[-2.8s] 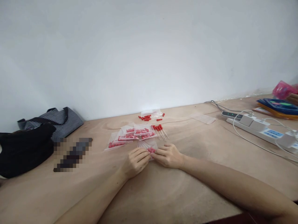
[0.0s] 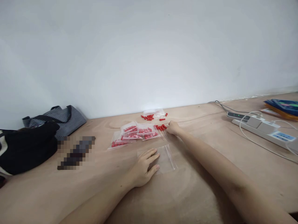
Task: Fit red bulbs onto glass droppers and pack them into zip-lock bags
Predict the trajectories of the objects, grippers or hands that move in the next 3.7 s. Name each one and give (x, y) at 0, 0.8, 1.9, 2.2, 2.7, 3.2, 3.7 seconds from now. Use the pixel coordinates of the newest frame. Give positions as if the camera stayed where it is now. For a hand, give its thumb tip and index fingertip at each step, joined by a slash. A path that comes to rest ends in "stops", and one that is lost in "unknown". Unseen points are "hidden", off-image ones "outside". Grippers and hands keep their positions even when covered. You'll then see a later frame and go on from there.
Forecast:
glass dropper with red bulb: (166, 130) (179, 140) (158, 158) (158, 158) (159, 158) (161, 157) (161, 156)
glass dropper with red bulb: (163, 131) (163, 131) (163, 131) (163, 131) (172, 126) (183, 139) (171, 149)
left hand: (157, 166)/(161, 155) (157, 165)/(159, 153) (158, 166)/(161, 154) (154, 167)/(158, 158) (152, 169)/(158, 158) (153, 166)/(160, 156) (153, 167)/(159, 155)
right hand: (165, 130)/(166, 129) (177, 138)/(180, 131) (168, 147)/(167, 148) (166, 128)/(167, 127) (168, 123)/(168, 122) (184, 133)/(187, 133) (174, 147)/(176, 146)

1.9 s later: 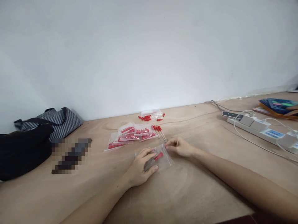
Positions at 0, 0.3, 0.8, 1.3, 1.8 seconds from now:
glass dropper with red bulb: (161, 132) (161, 132) (169, 127) (179, 139) (168, 149)
left hand: (156, 167)/(159, 155) (152, 168)/(155, 159) (149, 170)/(155, 159) (150, 167)/(158, 157) (151, 168)/(157, 156)
right hand: (166, 147)/(165, 149) (163, 129)/(165, 128) (165, 123)/(165, 123) (181, 134)/(184, 133) (171, 148)/(173, 146)

